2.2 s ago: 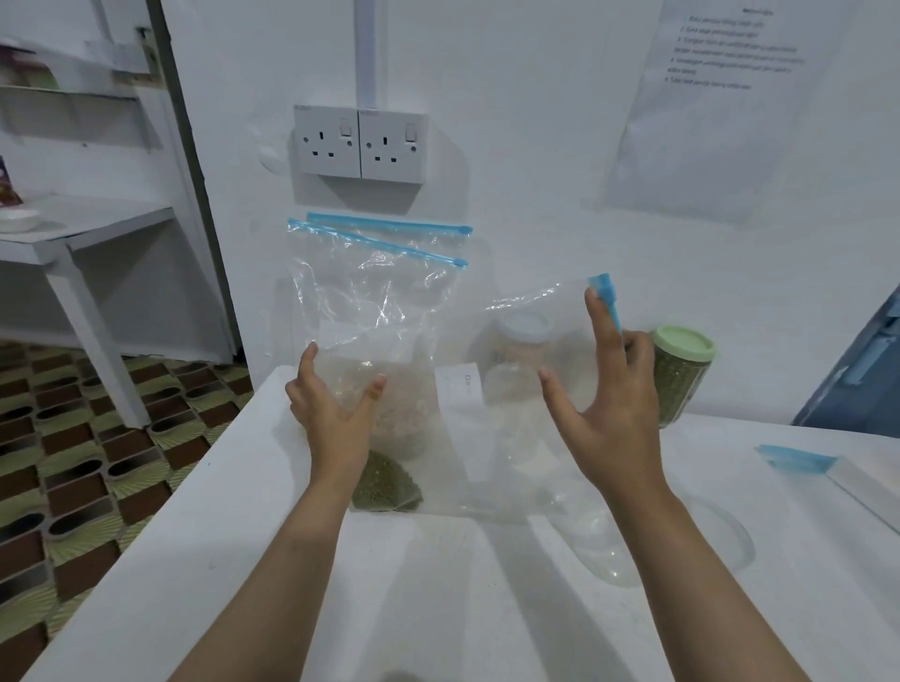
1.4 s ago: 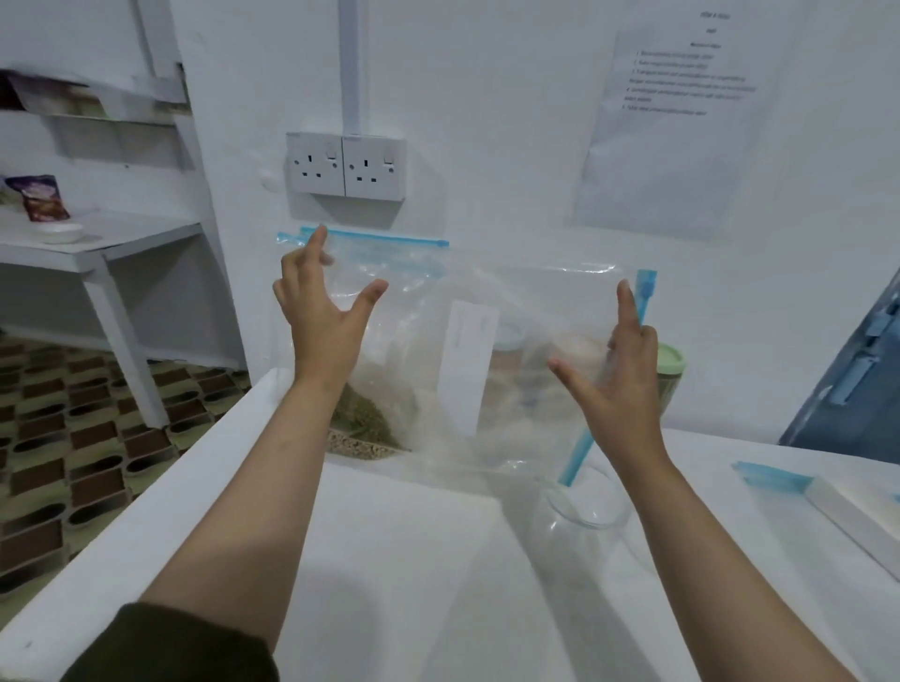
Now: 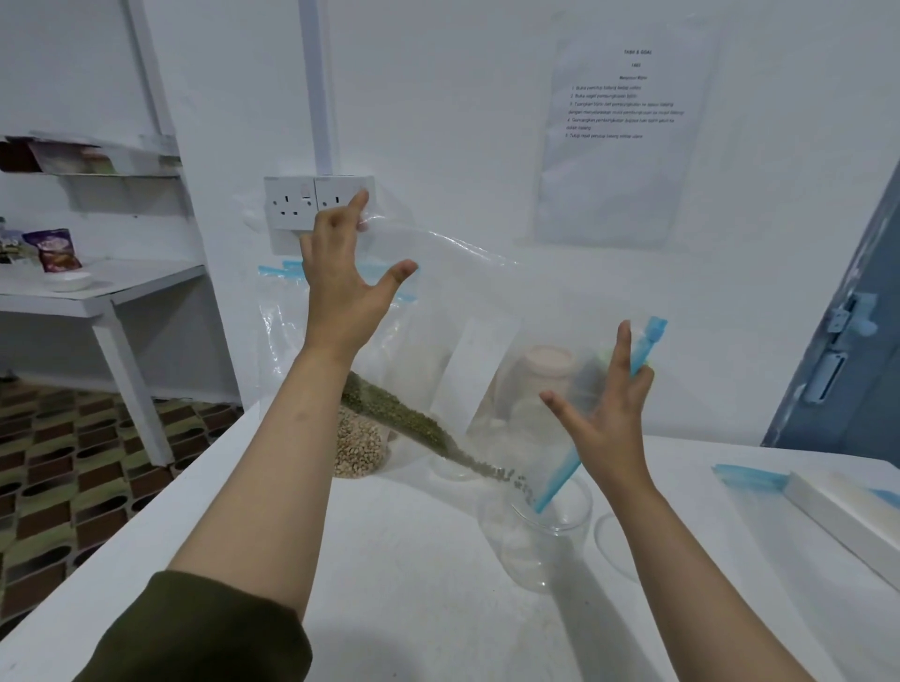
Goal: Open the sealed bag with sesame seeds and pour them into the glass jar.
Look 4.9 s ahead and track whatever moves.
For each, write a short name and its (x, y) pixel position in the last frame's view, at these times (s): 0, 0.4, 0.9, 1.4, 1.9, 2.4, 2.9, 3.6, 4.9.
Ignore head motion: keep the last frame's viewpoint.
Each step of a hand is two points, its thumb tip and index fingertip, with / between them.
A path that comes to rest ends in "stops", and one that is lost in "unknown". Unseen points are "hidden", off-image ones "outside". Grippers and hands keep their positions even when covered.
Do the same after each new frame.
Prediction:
clear zip bag with blue seal for green seeds: (475, 368) (479, 372) (488, 365) (491, 367) (496, 367) (505, 368) (508, 368) (511, 366) (510, 374)
left hand: (411, 256)/(362, 195) (423, 251)/(375, 185) (441, 239)/(393, 167) (449, 239)/(403, 166) (462, 241)/(414, 168) (481, 248)/(438, 172) (483, 250)/(442, 174) (487, 243)/(447, 163) (465, 286)/(433, 200)
right hand: (540, 386)/(626, 317) (544, 403)/(636, 330) (557, 411)/(648, 341) (561, 413)/(650, 345) (572, 414)/(647, 356) (553, 407)/(597, 357) (520, 322)/(538, 250) (527, 320)/(549, 239) (539, 312)/(559, 248)

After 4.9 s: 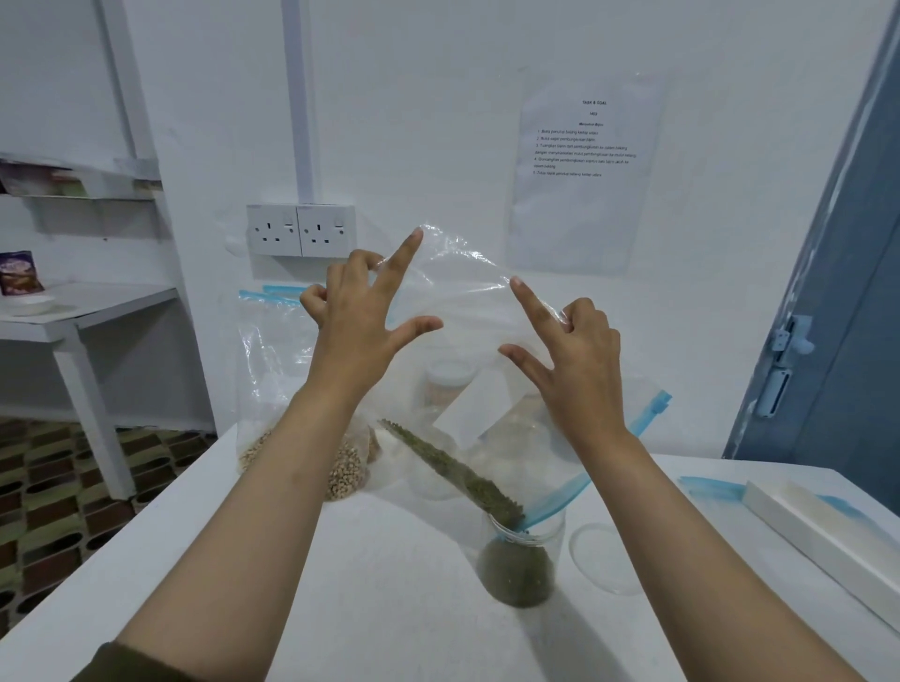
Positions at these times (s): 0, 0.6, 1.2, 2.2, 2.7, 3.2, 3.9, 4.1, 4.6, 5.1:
clear zip bag with blue seal for green seeds: (485, 391) (494, 387) (491, 384) (506, 390) (515, 390) (520, 390) (524, 384) (527, 383) (533, 381) (535, 381)
left hand: (443, 310)/(412, 232) (457, 326)/(427, 223) (457, 318)/(421, 215) (419, 333)/(400, 252) (430, 329)/(336, 266) (432, 327)/(349, 294) (432, 320)/(376, 280) (439, 323)/(379, 281) (457, 329)/(389, 274) (463, 331)/(402, 272)
right hand: (511, 333)/(527, 275) (523, 333)/(543, 276) (527, 332)/(543, 278) (551, 340)/(574, 290) (560, 343)/(585, 294) (577, 351)/(612, 304) (592, 350)/(625, 308) (597, 351)/(627, 309) (606, 359)/(637, 317) (610, 358)/(642, 319)

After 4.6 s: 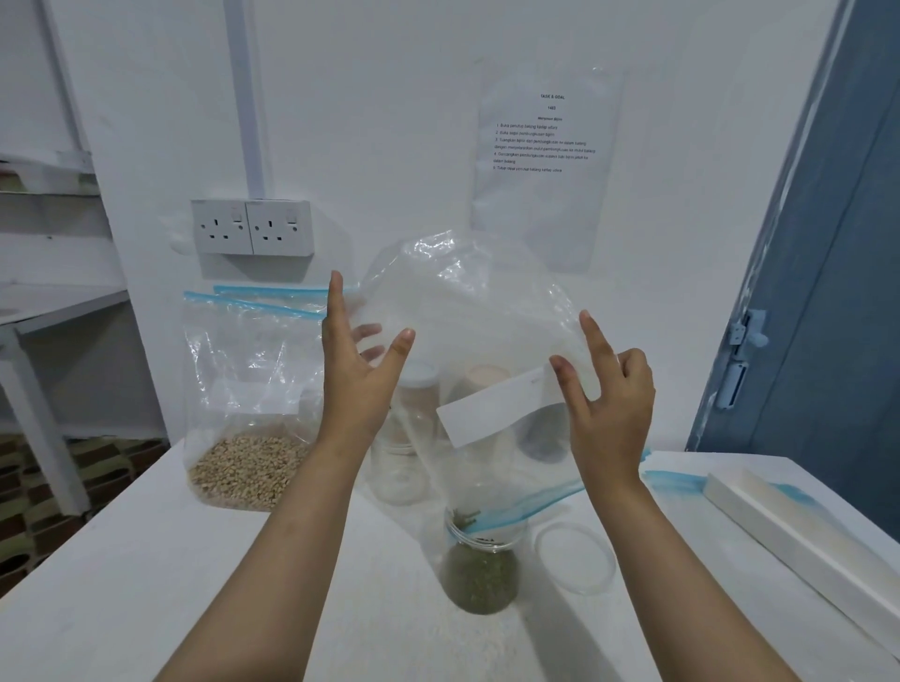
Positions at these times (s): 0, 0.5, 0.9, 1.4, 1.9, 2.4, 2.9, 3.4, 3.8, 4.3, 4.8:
clear zip bag with blue seal for green seeds: (488, 382) (491, 382) (503, 388) (518, 374) (519, 375) (519, 384) (530, 382) (543, 383) (536, 382) (536, 384) (553, 464)
left hand: (409, 330)/(335, 272) (415, 332)/(349, 270) (447, 355)/(369, 297) (461, 330)/(388, 265) (463, 332)/(384, 267) (478, 436)/(444, 367) (477, 430)/(453, 359) (463, 477)/(460, 407) (452, 467)/(470, 410) (464, 472)/(454, 413) (434, 456)/(442, 447)
right hand: (563, 357)/(592, 315) (566, 357)/(597, 316) (589, 370)/(625, 331) (585, 381)/(640, 323) (583, 381)/(632, 325) (590, 396)/(639, 342) (595, 401)/(651, 348) (611, 403)/(666, 353) (602, 397)/(654, 346) (594, 391)/(649, 339) (668, 466)/(657, 408)

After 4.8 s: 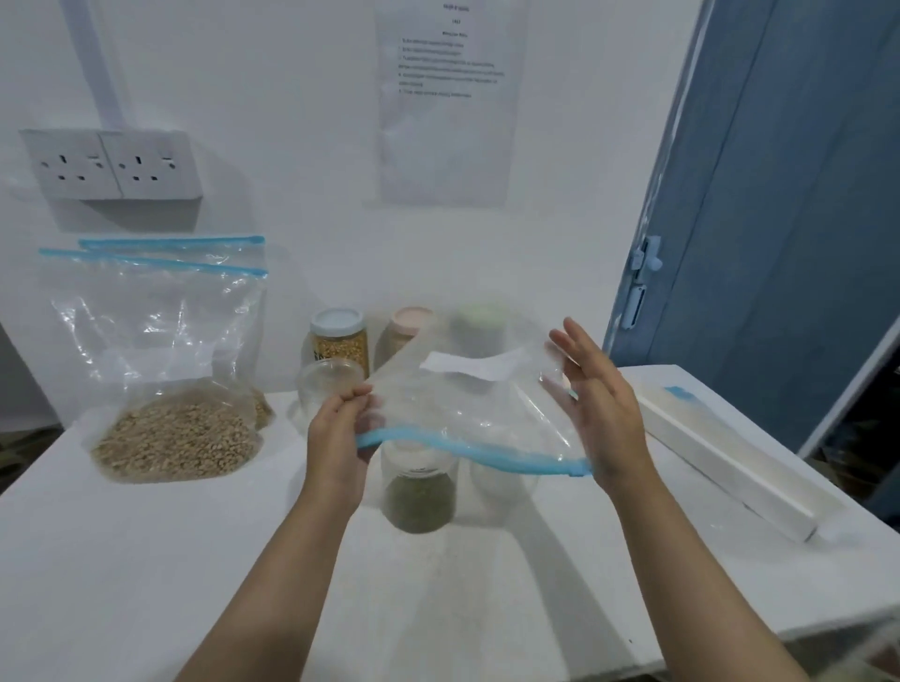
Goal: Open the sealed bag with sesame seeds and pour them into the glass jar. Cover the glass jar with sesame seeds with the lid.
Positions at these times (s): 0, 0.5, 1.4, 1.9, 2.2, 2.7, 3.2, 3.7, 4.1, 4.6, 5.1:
clear zip bag with blue seal for green seeds: (475, 391) (613, 419) (637, 486) (668, 469) (667, 476) (675, 474) (668, 474) stops
clear round lid: (503, 475) (503, 475) (503, 475) (503, 475) (503, 475) (503, 475) (503, 475) (503, 475) (497, 458) (421, 437) (421, 440)
long white box: (724, 457) (724, 457) (728, 440) (736, 404) (726, 434) (707, 460) (718, 447) (705, 452) stops
left hand: (363, 399)/(369, 390) (470, 335)/(448, 310) (575, 435)/(533, 396) (619, 397)/(577, 371) (633, 413)/(582, 390) (666, 465)/(626, 437) (651, 441)/(611, 418) (496, 407)/(468, 379) (434, 451)/(397, 415) (381, 429)/(374, 416) (412, 440)/(390, 426)
right hand: (576, 380)/(566, 330) (706, 358)/(768, 304) (698, 444)/(709, 394) (721, 394)/(747, 355) (708, 415)/(721, 372) (696, 453)/(698, 411) (684, 438)/(682, 403) (514, 474)/(508, 434) (492, 467)/(499, 440) (417, 458)/(444, 386) (435, 436)/(434, 416)

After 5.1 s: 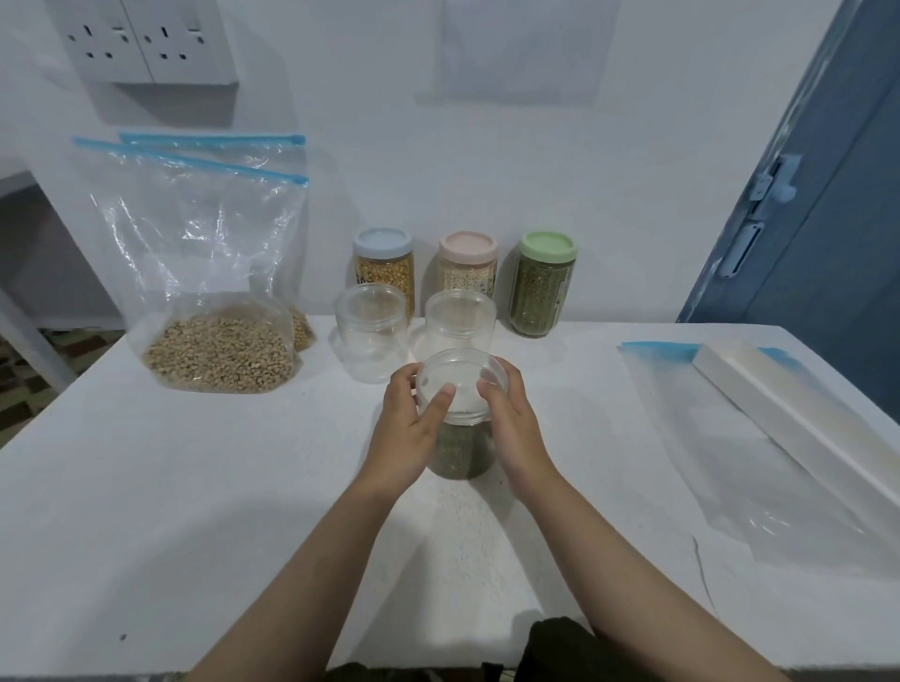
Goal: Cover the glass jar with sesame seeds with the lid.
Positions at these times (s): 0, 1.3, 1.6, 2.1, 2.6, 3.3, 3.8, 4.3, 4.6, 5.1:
clear jar for green seeds: (460, 427) (457, 431) (457, 431) (454, 432) (456, 431) (531, 424) (549, 363) (551, 348) (558, 344) (558, 344)
clear round lid: (461, 382) (457, 386) (457, 388) (457, 390) (457, 389) (537, 382) (558, 324) (561, 312) stops
left hand: (450, 381)/(429, 363) (420, 378)/(413, 355) (430, 383)/(419, 364) (412, 384)/(400, 367) (414, 383)/(419, 367) (518, 377)/(501, 350) (552, 320)/(529, 302) (533, 315)/(521, 289) (467, 310)/(445, 286) (446, 318)/(423, 301)
right hand: (477, 379)/(479, 356) (483, 375)/(488, 365) (479, 377)/(491, 361) (480, 378)/(480, 364) (481, 376)/(476, 356) (566, 374)/(570, 355) (584, 315)/(586, 306) (594, 304)/(594, 285) (519, 294)/(517, 273) (476, 317)/(486, 291)

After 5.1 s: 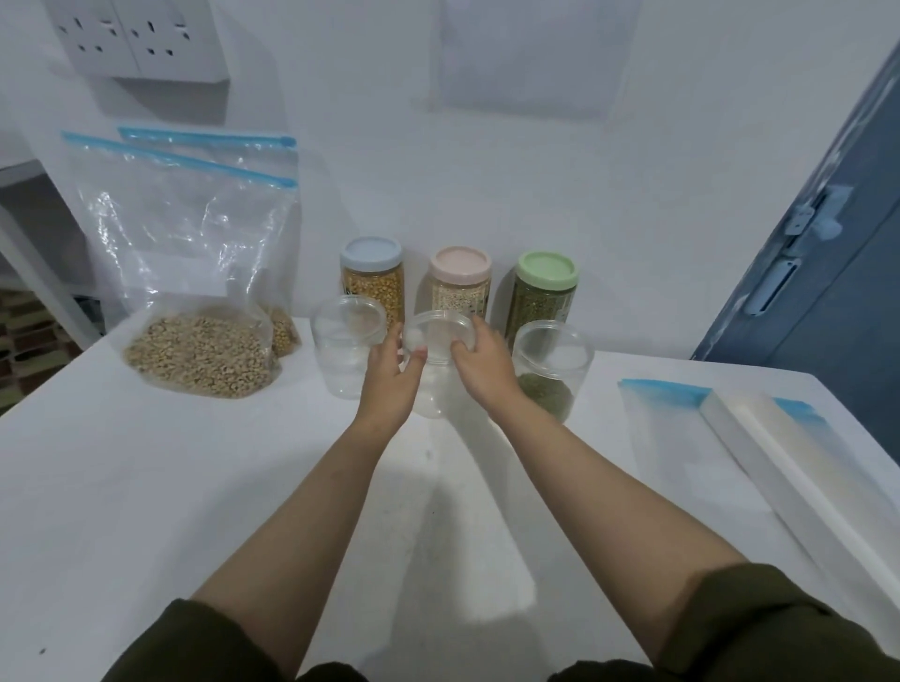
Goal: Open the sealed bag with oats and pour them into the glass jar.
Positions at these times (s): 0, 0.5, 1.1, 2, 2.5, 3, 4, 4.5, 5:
empty clear jar: (437, 366) (424, 494) (407, 546) (397, 546) (393, 546) (409, 539) (423, 500) (447, 482) (446, 477)
clear round lid: (439, 333) (431, 447) (416, 493) (410, 488) (409, 486) (423, 479) (528, 427) (537, 469) hidden
left hand: (422, 342)/(403, 320) (398, 462)/(388, 426) (401, 520)/(370, 444) (384, 541)/(365, 455) (382, 530)/(365, 459) (393, 525)/(378, 448) (417, 483)/(391, 419) (444, 465)/(408, 408) (357, 327)/(330, 287)
right hand: (455, 343)/(472, 314) (451, 461)/(476, 426) (468, 497)/(467, 459) (435, 514)/(461, 462) (465, 501)/(476, 451) (417, 534)/(464, 447) (524, 461)/(558, 428) (536, 481)/(564, 450) (461, 334)/(461, 310)

